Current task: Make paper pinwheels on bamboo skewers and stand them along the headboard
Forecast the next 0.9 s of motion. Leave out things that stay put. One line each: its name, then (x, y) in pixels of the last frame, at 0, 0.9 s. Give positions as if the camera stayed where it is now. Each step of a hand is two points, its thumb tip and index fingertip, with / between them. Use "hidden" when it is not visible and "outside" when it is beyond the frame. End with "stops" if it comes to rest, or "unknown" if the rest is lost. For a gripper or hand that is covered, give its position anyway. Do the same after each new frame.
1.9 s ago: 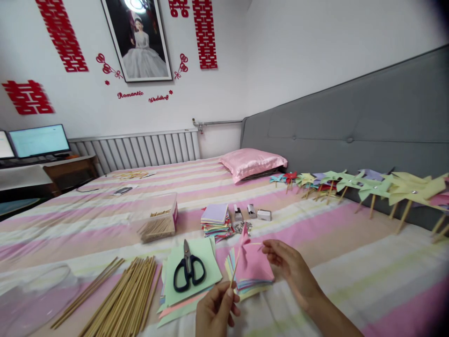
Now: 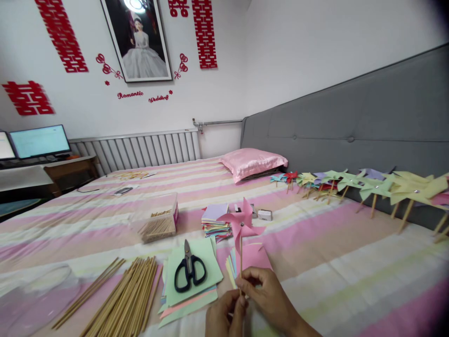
pink paper pinwheel on a bamboo skewer: (242, 227) (217, 251)
left hand: (244, 294)/(248, 299) (223, 286)/(219, 286)
right hand: (238, 279)/(239, 291) (232, 317)/(227, 325)

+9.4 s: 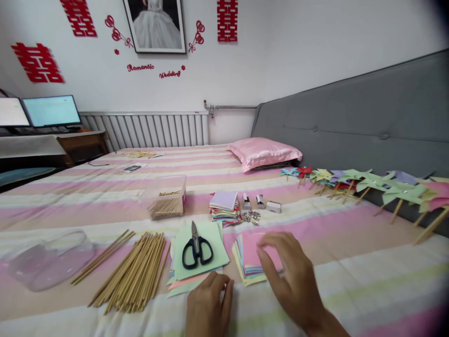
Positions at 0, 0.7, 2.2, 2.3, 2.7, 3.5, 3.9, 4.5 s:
left hand: (229, 282)/(231, 289) (264, 306)/(258, 271) (263, 305)/(255, 273) (263, 305)/(256, 272) (263, 304)/(256, 272) (266, 307)/(255, 272) (269, 304)/(259, 274) (266, 303)/(259, 274)
right hand: (268, 248)/(265, 243) (269, 254)/(269, 232) (266, 243)/(267, 234) (266, 243)/(267, 233) (272, 236)/(268, 235) (273, 272)/(263, 252) (274, 269)/(263, 252) (274, 262)/(263, 255)

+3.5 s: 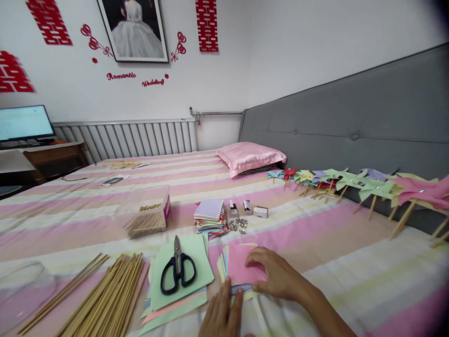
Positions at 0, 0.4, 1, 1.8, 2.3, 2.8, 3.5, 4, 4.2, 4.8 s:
pink paper square with diagonal slits: (244, 264) (245, 263) (246, 261) (249, 237) (259, 223) (218, 279) (227, 267) (221, 305) (223, 308) (221, 311)
left hand: (253, 334)/(240, 293) (255, 331)/(244, 295) (251, 330)/(244, 295) (251, 331)/(244, 295) (247, 327)/(243, 293) (198, 287)/(210, 278) (212, 292)/(208, 281) (199, 285)/(215, 283) (217, 302)/(222, 290) (213, 299)/(221, 291)
right hand: (258, 290)/(247, 268) (259, 288)/(248, 268) (258, 279)/(248, 271) (264, 239)/(257, 241) (273, 228)/(270, 226) (235, 269)/(229, 271) (242, 258)/(241, 256) (244, 292)/(233, 302) (245, 290)/(233, 301) (246, 307)/(233, 318)

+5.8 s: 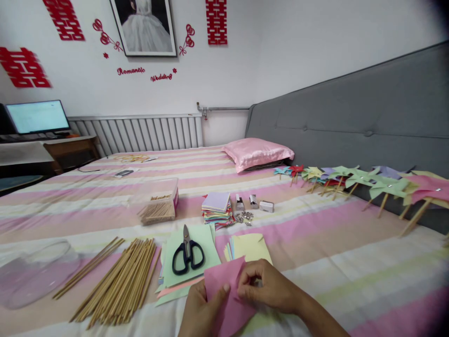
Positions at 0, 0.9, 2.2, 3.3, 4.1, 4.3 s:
left hand: (234, 287)/(235, 285) (235, 287)/(237, 293) (236, 291)/(234, 285) (238, 289)/(242, 286) (232, 283)/(232, 279) (230, 282)/(229, 277)
right hand: (239, 293)/(240, 300) (238, 289)/(241, 296) (242, 283)/(242, 285) (246, 290)/(241, 269) (241, 267)/(237, 243) (245, 254)/(243, 238)

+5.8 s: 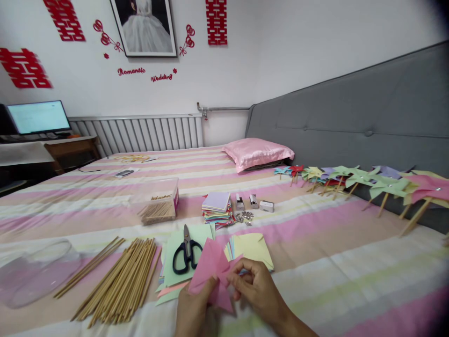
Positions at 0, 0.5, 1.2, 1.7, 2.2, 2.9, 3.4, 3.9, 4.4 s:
pink paper square with diagonal slits: (216, 277) (217, 275) (218, 276) (223, 278) (234, 285) (233, 293) (229, 293) stops
left hand: (219, 275)/(219, 278) (221, 274)/(221, 279) (220, 274)/(220, 275) (225, 275)/(226, 274) (227, 280)/(233, 278) (240, 291)/(238, 291) (231, 286)/(231, 288) (234, 288)/(232, 294) (233, 289)/(232, 294)
right hand: (227, 276)/(231, 282) (228, 270)/(234, 279) (226, 274)/(234, 277) (229, 274)/(233, 254) (239, 278)/(235, 251) (242, 290)/(231, 256) (238, 284)/(239, 280) (239, 285)/(241, 288) (239, 285)/(240, 289)

